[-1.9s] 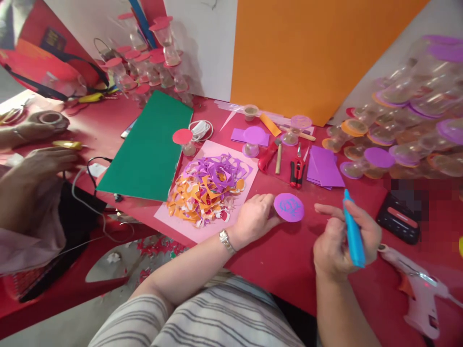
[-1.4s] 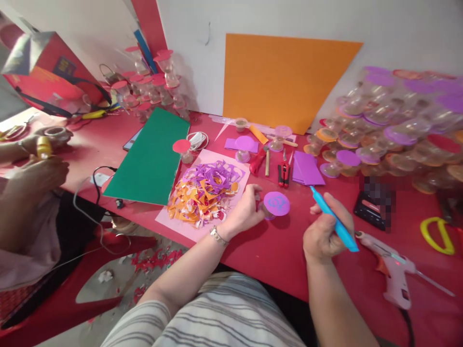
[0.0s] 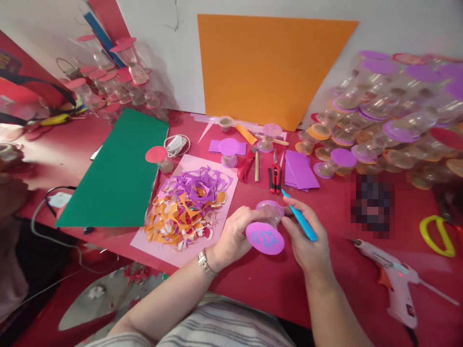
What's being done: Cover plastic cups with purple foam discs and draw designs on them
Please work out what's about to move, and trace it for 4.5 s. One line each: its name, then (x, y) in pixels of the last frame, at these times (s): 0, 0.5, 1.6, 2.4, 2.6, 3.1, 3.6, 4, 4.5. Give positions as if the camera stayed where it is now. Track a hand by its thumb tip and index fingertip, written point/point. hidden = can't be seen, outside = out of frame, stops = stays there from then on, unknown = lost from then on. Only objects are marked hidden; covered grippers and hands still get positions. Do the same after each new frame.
blue marker pen: (300, 217) (315, 233) (319, 249) (326, 240) (323, 236) (321, 243) (303, 242) (300, 241) (304, 246)
hourglass-shaped plastic cup with blue-patterned purple discs: (267, 227) (279, 229) (268, 228) (269, 228) (269, 226) (271, 229) stops
left hand: (268, 228)/(271, 217) (269, 230)/(258, 209) (279, 242)/(267, 220) (268, 240)/(263, 218) (267, 244)/(265, 210) (268, 239)/(268, 223) (268, 235)/(265, 230) stops
right hand: (283, 217)/(285, 201) (294, 223)/(298, 217) (291, 234)/(292, 230) (299, 225)/(303, 222) (299, 224)/(302, 220) (295, 230)/(297, 226) (277, 229)/(278, 229) (276, 230)/(276, 233) (277, 232)/(277, 235)

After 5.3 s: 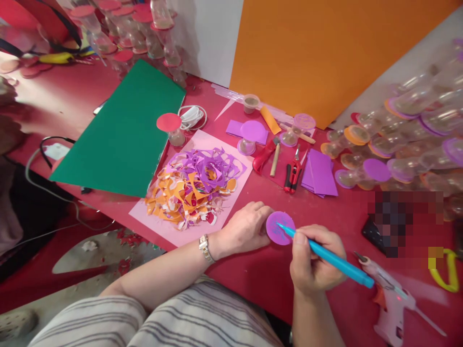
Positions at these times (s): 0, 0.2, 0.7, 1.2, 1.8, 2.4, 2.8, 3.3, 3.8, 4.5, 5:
blue marker pen: (326, 254) (325, 252) (326, 261) (341, 259) (339, 260) (341, 257) (345, 254) (345, 255) (340, 255) (346, 258) (350, 262)
right hand: (297, 233)/(297, 236) (297, 232)/(297, 235) (297, 239)/(298, 242) (309, 236)/(310, 241) (306, 238)/(307, 245) (311, 235)/(311, 240) (314, 232)/(312, 236) (313, 232)/(312, 238) (311, 233)/(311, 238) (314, 236)/(313, 244) (317, 238)/(316, 249)

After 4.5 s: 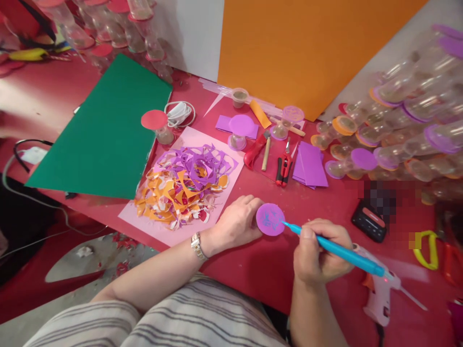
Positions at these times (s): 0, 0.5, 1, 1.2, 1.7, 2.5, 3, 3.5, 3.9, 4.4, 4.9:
blue marker pen: (333, 248) (337, 251) (333, 251) (334, 249) (335, 251) (313, 241) (351, 254) (336, 230) (332, 216) (327, 221) (333, 239)
right hand: (303, 228)/(303, 236) (306, 230)/(306, 241) (302, 231)/(301, 241) (305, 230)/(304, 240) (303, 231)/(304, 238) (292, 227)/(291, 229) (322, 230)/(320, 234) (323, 215)/(316, 217) (322, 203)/(316, 204) (321, 209)/(313, 210) (312, 227)/(311, 227)

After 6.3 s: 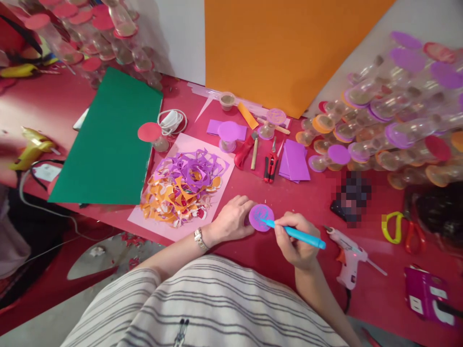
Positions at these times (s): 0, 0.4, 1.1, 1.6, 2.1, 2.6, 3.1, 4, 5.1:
blue marker pen: (292, 232) (291, 225) (301, 222) (288, 229) (302, 223) (286, 205) (298, 211) (286, 226) (284, 218)
hourglass-shaped plastic cup with blue-patterned purple discs: (260, 218) (260, 217) (261, 218) (260, 218) (260, 218) (258, 216) (267, 204) (254, 210) (254, 209)
left hand: (255, 225)/(257, 214) (255, 224)/(256, 213) (254, 225)/(256, 214) (256, 223)/(255, 215) (256, 225)/(256, 212) (257, 219)/(264, 210) (255, 215)/(260, 209) stops
right hand: (277, 222)/(276, 225) (276, 221)/(276, 222) (283, 216)/(282, 219) (270, 224)/(270, 226) (285, 217)/(284, 221) (274, 203)/(274, 192) (282, 204)/(282, 197) (271, 220)/(265, 217) (273, 213)/(266, 213)

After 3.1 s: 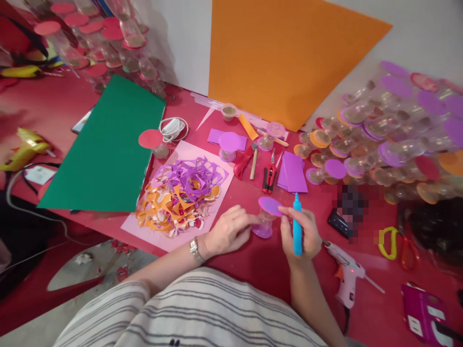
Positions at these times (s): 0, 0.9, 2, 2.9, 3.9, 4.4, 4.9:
blue marker pen: (297, 226) (286, 241) (283, 232) (294, 225) (286, 226) (286, 228) (301, 223)
hourglass-shaped plastic cup with blue-patterned purple discs: (266, 217) (253, 222) (253, 221) (254, 221) (253, 221) (253, 221) (253, 213)
left hand: (255, 227)/(259, 222) (252, 225)/(253, 217) (252, 224)/(251, 219) (251, 224)/(254, 218) (252, 224)/(252, 219) (252, 223)/(251, 217) (251, 219)/(254, 206)
right hand: (282, 217)/(282, 210) (271, 234)/(264, 231) (273, 226)/(266, 226) (279, 220)/(271, 219) (272, 220)/(265, 221) (273, 221)/(267, 224) (288, 218)/(282, 217)

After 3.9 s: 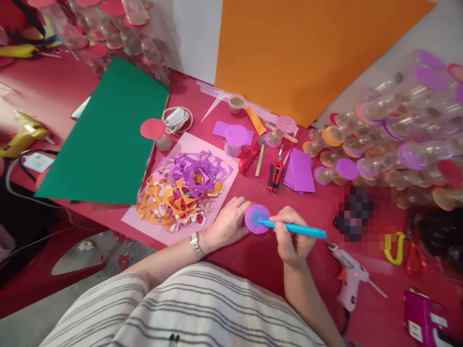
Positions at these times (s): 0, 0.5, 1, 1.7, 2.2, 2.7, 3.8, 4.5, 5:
blue marker pen: (293, 227) (293, 229) (310, 226) (319, 221) (327, 223) (329, 221) (313, 200) (358, 229) (316, 239)
hourglass-shaped plastic cup with blue-patterned purple discs: (256, 219) (256, 219) (256, 211) (262, 207) (271, 202) (276, 205) (291, 199) stops
hourglass-shaped plastic cup with plain purple discs: (235, 141) (235, 141) (235, 141) (235, 141) (235, 141) (235, 141) (236, 139) (259, 224) (258, 217)
left hand: (255, 222)/(255, 217) (255, 221)/(255, 216) (255, 217)/(258, 204) (253, 213)/(252, 207) (253, 213)/(257, 202) (246, 200)/(244, 199) (246, 133)/(233, 141) (267, 232)/(261, 221) (263, 236)/(258, 205)
right hand: (278, 220)/(271, 221) (279, 222)/(272, 224) (296, 220)/(289, 217) (313, 213)/(308, 211) (321, 216)/(319, 209) (326, 217)/(319, 204) (284, 202)/(317, 189) (314, 241)/(366, 215) (304, 234)/(298, 221)

